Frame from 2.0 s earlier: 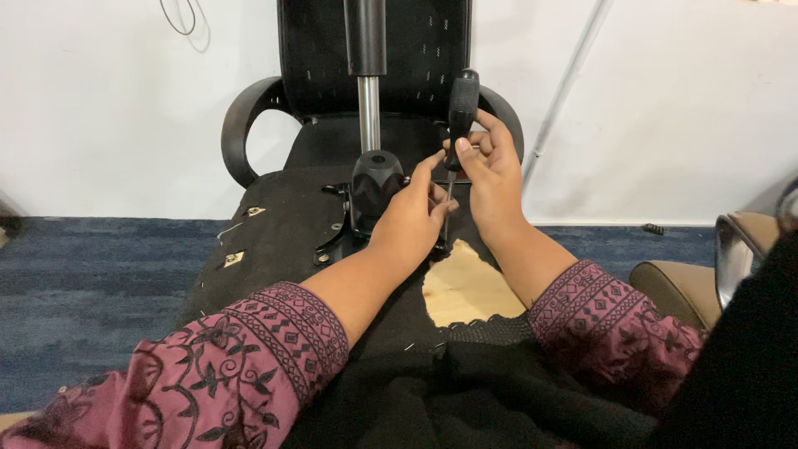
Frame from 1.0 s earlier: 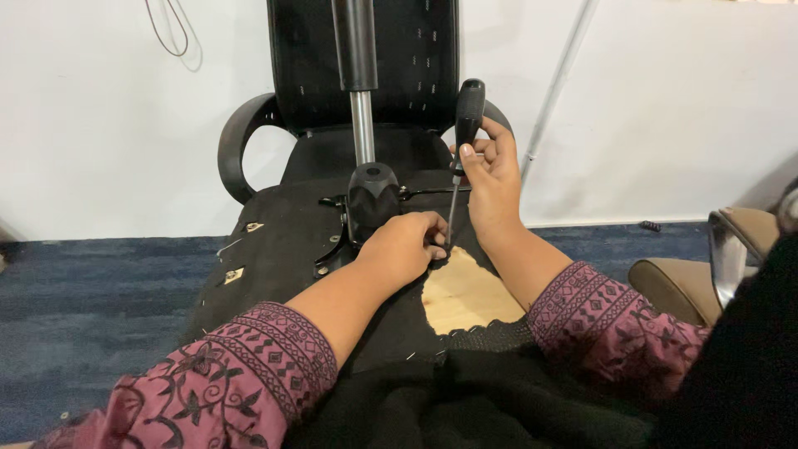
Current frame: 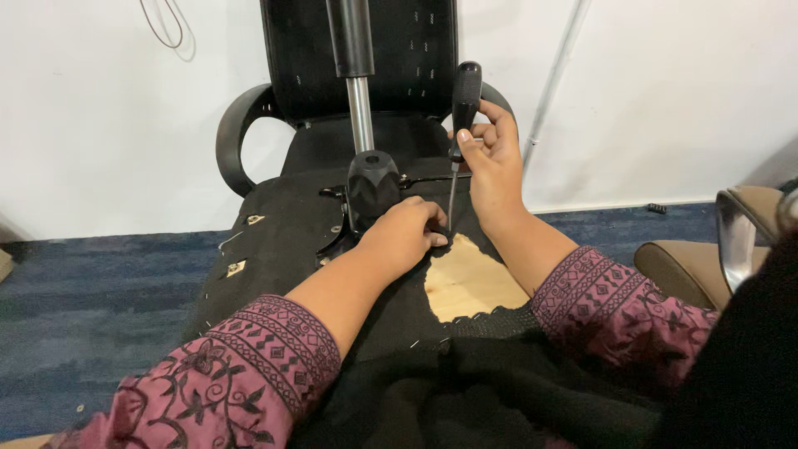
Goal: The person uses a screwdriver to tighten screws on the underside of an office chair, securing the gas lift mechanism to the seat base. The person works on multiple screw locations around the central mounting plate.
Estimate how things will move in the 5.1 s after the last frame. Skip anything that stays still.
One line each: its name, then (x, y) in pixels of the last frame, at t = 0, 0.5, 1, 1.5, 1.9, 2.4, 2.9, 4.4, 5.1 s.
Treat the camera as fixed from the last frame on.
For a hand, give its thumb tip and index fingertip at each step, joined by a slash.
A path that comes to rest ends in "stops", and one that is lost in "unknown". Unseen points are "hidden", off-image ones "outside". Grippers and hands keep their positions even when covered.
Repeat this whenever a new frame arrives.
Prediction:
black-handled screwdriver: (461, 130) (459, 128) (459, 130) (459, 131) (456, 132) (456, 130) (458, 131) (455, 122) (291, 129)
left hand: (442, 242)/(440, 225) (446, 240)/(437, 227) (450, 240)/(429, 224) (448, 240)/(431, 235) (449, 244)/(434, 235) (436, 238)/(439, 235) (446, 239)/(434, 232) (422, 218)/(420, 213) (318, 197)/(304, 199)
right hand: (461, 133)/(471, 103) (459, 135)/(470, 105) (459, 134)/(470, 105) (459, 135)/(469, 106) (456, 136)/(468, 105) (456, 135)/(467, 108) (458, 136)/(469, 108) (457, 120)/(495, 83) (289, 140)/(281, 50)

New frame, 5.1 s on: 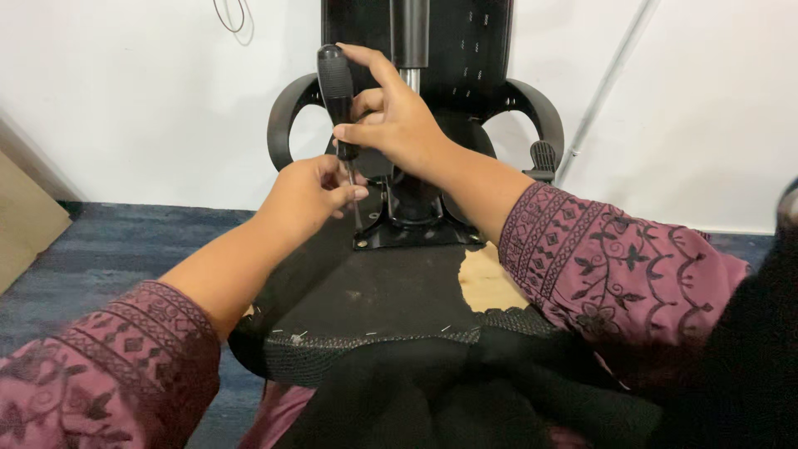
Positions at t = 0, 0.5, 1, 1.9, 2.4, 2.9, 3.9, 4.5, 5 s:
black-handled screwdriver: (344, 125) (342, 138) (356, 139) stops
left hand: (361, 193)/(348, 193) (363, 213)/(360, 204) (368, 214)/(366, 208) (369, 221)/(372, 218) (370, 231)/(369, 222) (371, 239)/(364, 231) (373, 239)/(365, 234) (371, 239)/(366, 232) (347, 151)/(376, 157)
right hand: (342, 135)/(346, 48) (343, 141)/(327, 64) (343, 89)/(346, 73) (355, 95)/(365, 75) (347, 108)/(357, 87) (349, 102)/(362, 84) (367, 100)/(355, 68) (346, 101)/(359, 74) (368, 95)/(352, 68)

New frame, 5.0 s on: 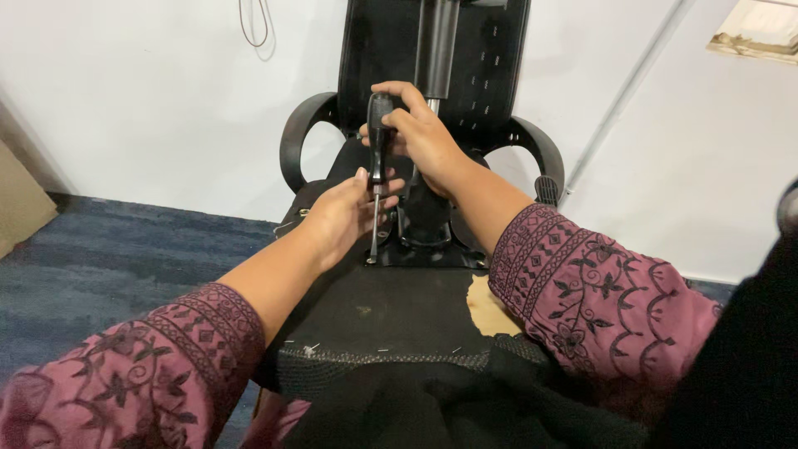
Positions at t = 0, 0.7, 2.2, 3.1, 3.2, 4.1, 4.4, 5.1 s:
left hand: (363, 171)/(389, 178) (362, 170)/(381, 173) (366, 174)/(380, 177) (373, 184)/(376, 176) (364, 175)/(377, 179) (358, 173)/(386, 179) (367, 175)/(384, 186) (372, 178)/(377, 174)
right hand: (389, 119)/(375, 91) (373, 117)/(370, 85) (368, 125)/(370, 109) (381, 119)/(372, 109) (379, 118)/(373, 107) (380, 123)/(368, 112) (366, 121)/(369, 117) (375, 120)/(372, 83)

